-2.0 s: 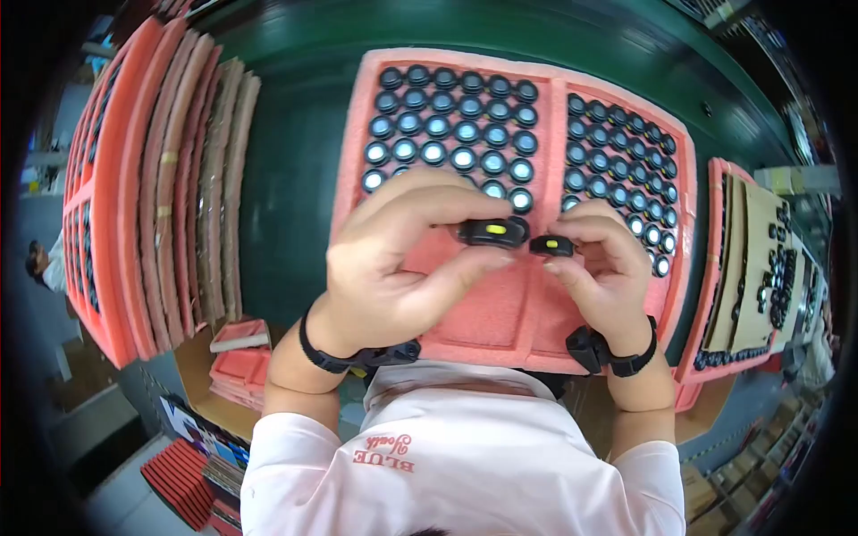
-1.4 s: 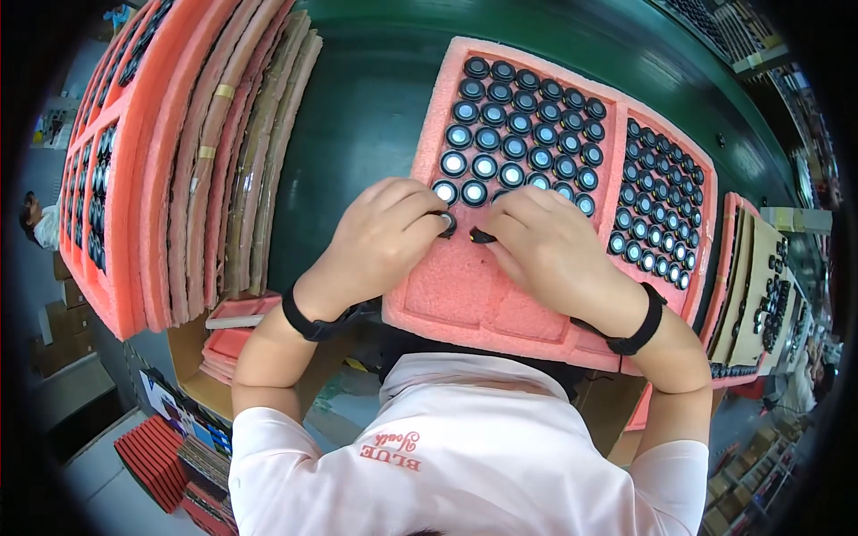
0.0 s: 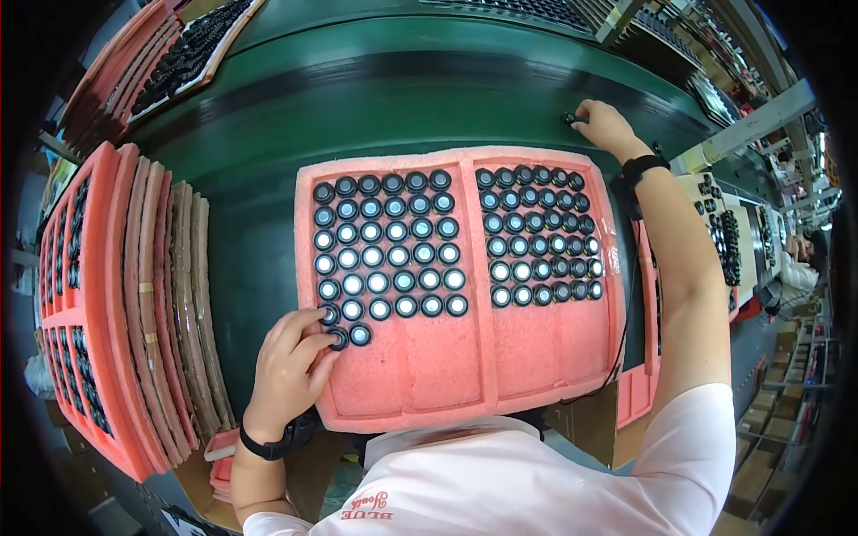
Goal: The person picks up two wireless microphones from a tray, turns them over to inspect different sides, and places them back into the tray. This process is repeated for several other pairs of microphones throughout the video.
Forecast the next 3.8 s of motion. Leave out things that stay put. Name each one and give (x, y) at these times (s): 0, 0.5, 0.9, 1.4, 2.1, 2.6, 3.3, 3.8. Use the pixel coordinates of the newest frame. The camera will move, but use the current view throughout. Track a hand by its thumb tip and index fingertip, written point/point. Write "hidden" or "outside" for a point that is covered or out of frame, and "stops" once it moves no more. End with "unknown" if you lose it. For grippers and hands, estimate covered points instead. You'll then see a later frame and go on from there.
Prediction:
round black wireless microphone: (570, 118) (564, 107) (522, 328) (495, 316) (487, 316) (483, 315) (490, 319) (479, 331)
left hand: (332, 357)/(328, 343) (345, 379)/(341, 359) (441, 322)/(439, 308) (459, 315)/(451, 293) (476, 335)/(479, 293) (470, 333)/(477, 293) (469, 329)/(471, 306) (459, 348)/(477, 313)
right hand: (576, 125)/(581, 116) (560, 118)/(560, 98) (508, 327)/(506, 279) (485, 327)/(482, 305) (491, 314)/(488, 285) (490, 326)/(487, 299) (487, 327)/(486, 308) (476, 335)/(470, 323)

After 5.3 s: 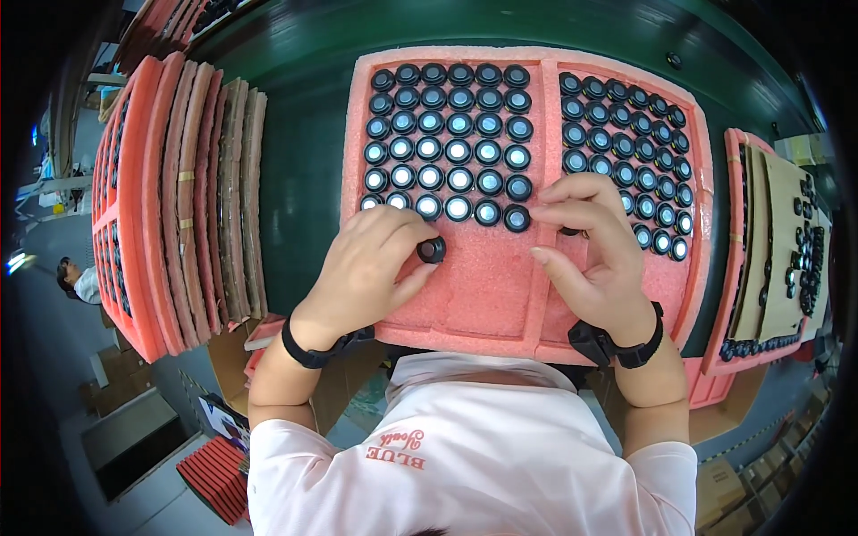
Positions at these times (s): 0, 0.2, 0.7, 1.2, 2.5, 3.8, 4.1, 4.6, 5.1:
round black wireless microphone: (673, 60) (673, 60) (673, 60) (673, 60) (590, 19) (514, 218) stops
round black wireless microphone: hidden hidden hidden hidden (792, 291) (570, 228) (564, 215) stops
left hand: (423, 263)/(434, 231) (423, 260)/(431, 229) (430, 257)/(432, 222) (580, 110)/(572, 84) (585, 22)/(590, 10) (503, 238)/(508, 200) (508, 245)/(516, 187) (510, 251)/(516, 182) (517, 247)/(519, 201)
right hand: (533, 255)/(536, 215) (537, 248)/(537, 216) (533, 242)/(530, 214) (651, 215)/(659, 209) (782, 292)/(793, 281) (546, 246)/(547, 214) (554, 246)/(567, 205) (554, 247)/(577, 210) (554, 244)/(567, 215)

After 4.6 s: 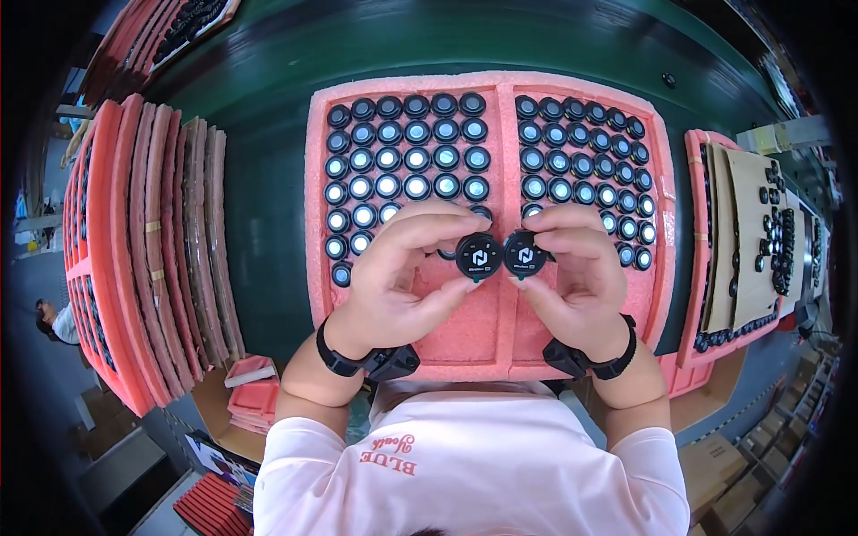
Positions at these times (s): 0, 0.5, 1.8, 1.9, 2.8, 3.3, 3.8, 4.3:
round black wireless microphone: (479, 255) (474, 254) (475, 268) (474, 266) (422, 285) (419, 273) stops
round black wireless microphone: (524, 253) (521, 252) (521, 267) (519, 264) (455, 286) (453, 276) stops
round black wireless microphone: (668, 79) (668, 79) (668, 79) (668, 79) (668, 79) (668, 79) (560, 43) (499, 163)
left hand: (473, 287)/(473, 222) (479, 282)/(478, 239) (483, 284)/(474, 252) (482, 282)/(473, 249) (416, 300)/(422, 285) (420, 297)/(422, 283) (409, 310)/(405, 295) (390, 304)/(383, 295)
right hand: (516, 276)/(535, 241) (515, 274)/(526, 247) (514, 280)/(524, 254) (512, 280)/(521, 251) (474, 294)/(468, 288) (517, 192)/(513, 166) (575, 48)/(560, 40) (525, 145)/(520, 133)

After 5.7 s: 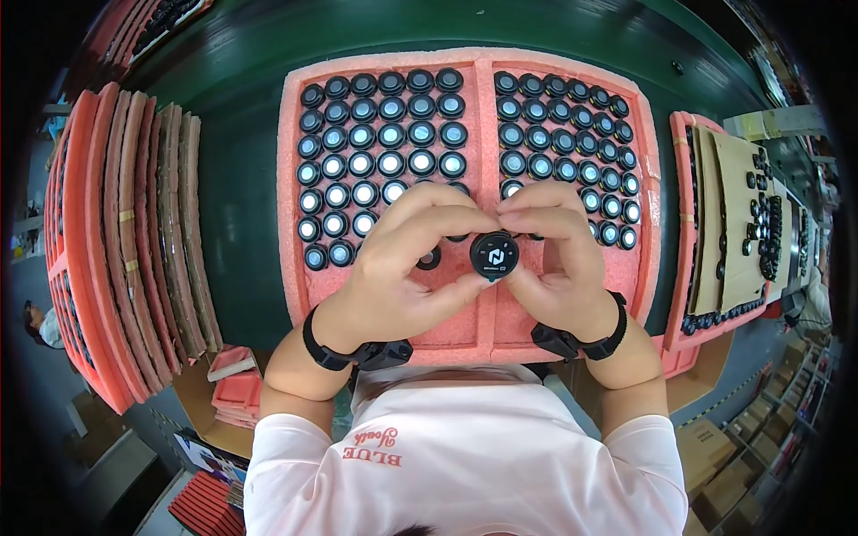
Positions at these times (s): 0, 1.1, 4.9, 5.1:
round black wireless microphone: (495, 255) (491, 250) (454, 258) (454, 258)
left hand: (481, 274)/(494, 224) (478, 258)/(486, 211) (423, 193)/(428, 182) (448, 247)/(457, 230)
right hand: (492, 252)/(503, 219) (489, 258)/(487, 233) (708, 534)/(728, 535) (551, 287)/(535, 284)

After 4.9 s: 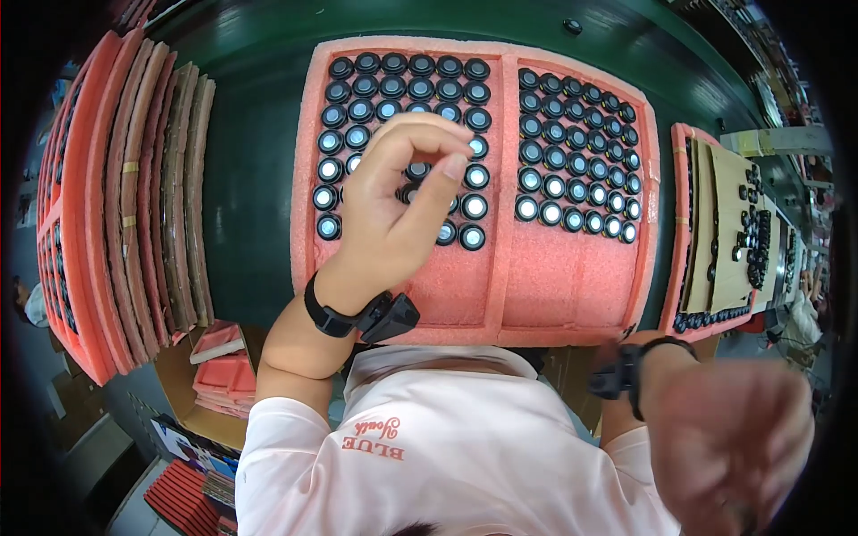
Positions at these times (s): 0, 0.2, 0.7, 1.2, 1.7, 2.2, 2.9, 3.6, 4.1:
round black wireless microphone: (572, 27) (572, 27) (572, 27) (572, 27) (572, 27) (572, 27) (572, 27) outside (510, 22)
round black wireless microphone: hidden hidden (708, 108) (708, 108) (708, 108) (708, 108) (708, 108) (685, 126) (663, 143)
left hand: (461, 163)/(466, 153) (482, 215)/(494, 198) (487, 232)/(513, 213) (487, 228)/(508, 211) (490, 214)/(507, 199) outside outside (443, 6)/outside (486, 47)/(484, 30)
right hand: (738, 480)/(754, 480) (581, 254)/(568, 250) (530, 247)/(511, 229) (514, 253)/(509, 227) (515, 235)/(512, 215) (648, 194)/(642, 184) (697, 157)/(699, 157) (671, 86)/(666, 76) (657, 150)/(649, 124)

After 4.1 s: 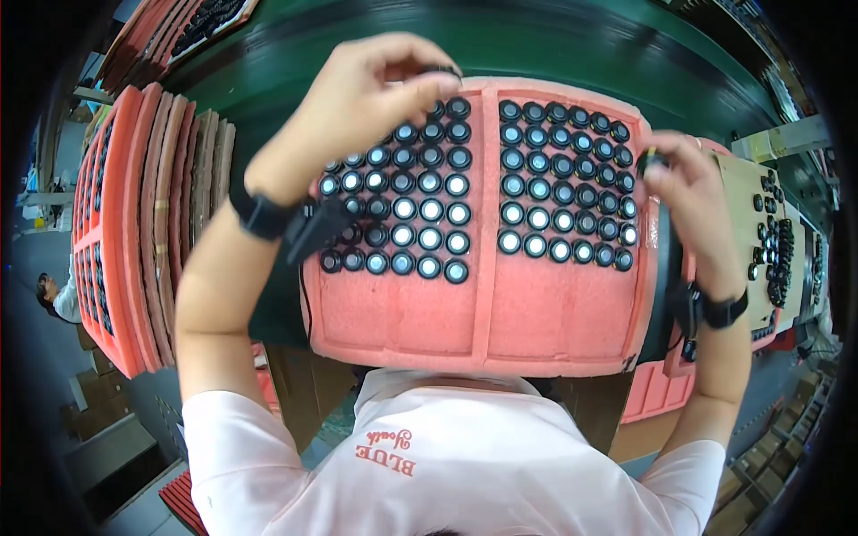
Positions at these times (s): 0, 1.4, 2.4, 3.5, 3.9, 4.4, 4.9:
round black wireless microphone: (440, 75) (473, 242) (478, 253) (458, 266) (458, 263) (513, 274) (515, 284)
round black wireless microphone: (652, 163) (512, 242) (515, 250) (509, 248) (510, 249) (546, 275) (540, 289)
left hand: (447, 93)/(449, 75) (459, 262)/(463, 187) (469, 263)/(479, 223) (473, 268)/(471, 245) (475, 266)/(472, 243) (496, 279)/(510, 262) (499, 294)/(508, 282)
right hand: (643, 173)/(635, 145) (504, 273)/(535, 221) (509, 266)/(537, 228) (509, 265)/(524, 242) (508, 264)/(518, 239) (557, 289)/(555, 262) (555, 305)/(551, 292)

